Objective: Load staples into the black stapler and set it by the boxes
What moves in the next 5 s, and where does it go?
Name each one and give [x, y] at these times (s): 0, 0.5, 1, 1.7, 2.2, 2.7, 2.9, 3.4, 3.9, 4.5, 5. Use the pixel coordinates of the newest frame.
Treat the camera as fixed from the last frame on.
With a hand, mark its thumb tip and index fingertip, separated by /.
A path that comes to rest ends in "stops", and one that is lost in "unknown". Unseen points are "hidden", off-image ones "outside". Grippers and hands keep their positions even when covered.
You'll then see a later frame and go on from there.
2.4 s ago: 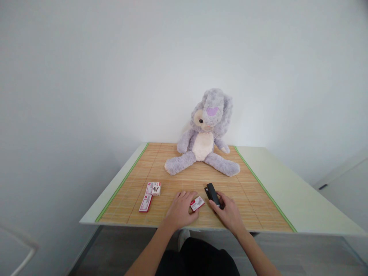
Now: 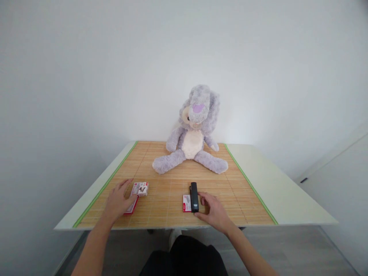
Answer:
red-bordered staple box: [136, 189] [136, 188] [175, 197] [185, 201] [186, 206] stops
red-bordered staple box: [132, 205] [132, 205] [132, 205] [132, 205] [132, 205] [132, 206] [149, 201] [185, 201] stops
small white box with black picture: [143, 189] [143, 189] [143, 189] [143, 189] [143, 189] [143, 189] [143, 189] [143, 189] [143, 189] [145, 187] [174, 186]
left hand: [137, 191]/[135, 179] [139, 192]/[138, 178] [177, 204]/[180, 187] [192, 214]/[193, 195] [178, 210]/[176, 183] [131, 213]/[130, 198] [150, 210]/[148, 193] [185, 210]/[183, 192] [189, 212]/[187, 193] [143, 184]/[142, 184] [172, 185]/[171, 184]
right hand: [198, 215]/[199, 195] [199, 215]/[199, 192] [198, 213]/[198, 197] [197, 213]/[198, 202] [198, 214]/[198, 197] [198, 213]/[199, 195] [198, 213]/[199, 196] [197, 214]/[198, 201] [196, 214]/[197, 202] [195, 215]/[199, 202] [193, 217]/[200, 204]

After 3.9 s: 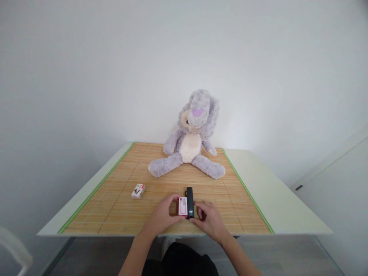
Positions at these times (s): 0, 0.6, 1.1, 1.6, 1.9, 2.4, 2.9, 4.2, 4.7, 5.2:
black stapler: [190, 202] [190, 202] [190, 202] [190, 202] [190, 202] [190, 202] [208, 199] [230, 198] stops
red-bordered staple box: [181, 215] [181, 215] [181, 215] [181, 215] [181, 215] hidden hidden [224, 208] stops
red-bordered staple box: [183, 205] [182, 206] [182, 206] [182, 206] [182, 206] [182, 205] [202, 201] [225, 202] stops
small white box with black picture: [138, 191] [139, 191] [169, 190] [182, 193] [182, 192] [181, 193] [199, 190] [219, 189] stops
left hand: [184, 218]/[182, 198] [136, 188]/[135, 187] [167, 189]/[166, 188] [182, 192]/[181, 189] [180, 191]/[179, 191] [183, 206]/[178, 194] [203, 206]/[195, 190] [221, 210]/[221, 193] [191, 195]/[194, 186] [177, 196]/[176, 184]
right hand: [191, 220]/[192, 207] [189, 222]/[194, 208] [187, 224]/[195, 210] [186, 221]/[195, 210] [186, 221]/[195, 210] [188, 220]/[193, 204] [209, 214]/[210, 209] [232, 213]/[231, 200] [235, 210]/[233, 209] [192, 199]/[194, 185]

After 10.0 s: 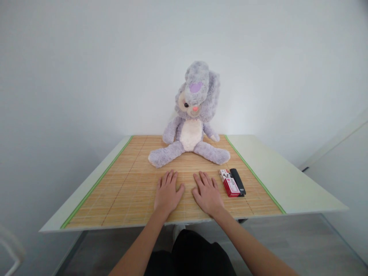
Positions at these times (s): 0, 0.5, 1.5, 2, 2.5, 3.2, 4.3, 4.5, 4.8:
black stapler: [237, 182] [237, 182] [237, 182] [237, 182] [228, 181] [195, 183] [206, 178] stops
red-bordered staple box: [232, 192] [232, 192] [232, 192] [232, 192] hidden hidden [168, 178] [165, 173] [165, 173]
red-bordered staple box: [232, 186] [232, 186] [232, 186] [232, 186] [223, 184] [186, 188] [163, 192] [163, 195] [163, 187]
small white box with black picture: [225, 174] [225, 174] [225, 174] [225, 174] [218, 173] [185, 174] [184, 162] stops
left hand: [182, 185]/[178, 173] [181, 185]/[178, 173] [179, 185]/[178, 174] [222, 189]/[212, 176] [230, 185]/[221, 172] [192, 188]/[186, 177] [166, 195]/[163, 191] [166, 199]/[161, 196] [167, 186]/[161, 184]
right hand: [196, 189]/[196, 175] [196, 188]/[196, 175] [197, 188]/[196, 175] [237, 176]/[240, 165] [231, 180]/[228, 175] [196, 180]/[196, 175] [208, 178]/[207, 176] stops

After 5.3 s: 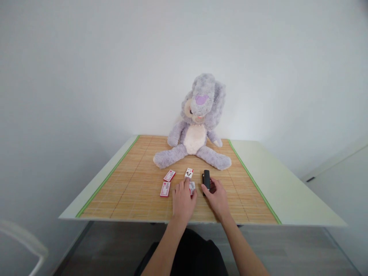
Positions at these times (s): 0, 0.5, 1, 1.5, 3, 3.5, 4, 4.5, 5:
black stapler: [206, 182] [206, 187] [193, 188] [186, 185] [198, 187] stops
white and red staple box with sliding tray: [192, 188] [195, 193] [192, 202] [192, 202] [195, 202] [197, 202] [196, 202] [196, 202] [189, 202]
left hand: [194, 191]/[191, 179] [193, 200]/[193, 190] [190, 206]/[191, 193] [191, 207]/[188, 192] [191, 210]/[192, 200] [192, 210]/[191, 197] [186, 209]/[186, 200] [183, 207]/[184, 197] [185, 210]/[185, 194]
right hand: [204, 185]/[208, 179] [209, 192]/[208, 185] [200, 191]/[195, 183] [182, 188]/[182, 184] [204, 203]/[202, 205] [204, 200]/[206, 205] [200, 208]/[197, 201] [200, 201]/[199, 193] [187, 188]/[186, 190]

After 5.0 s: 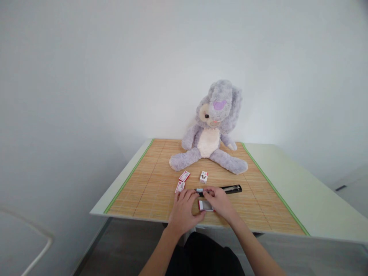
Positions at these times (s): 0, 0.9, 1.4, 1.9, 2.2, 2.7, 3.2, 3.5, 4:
left hand: [203, 213]/[202, 197] [203, 212]/[202, 196] [203, 212]/[201, 199] [200, 212]/[201, 204] [199, 211]/[201, 205] [199, 210]/[201, 202] [201, 211]/[202, 202] [204, 213]/[203, 200] [205, 213]/[203, 194]
right hand: [203, 191]/[202, 193] [201, 188]/[200, 191] [203, 192]/[202, 194] [204, 206]/[203, 208] [204, 205]/[203, 208] [225, 211]/[221, 203] [211, 210]/[209, 209] [213, 209]/[209, 198] [241, 192]/[239, 182]

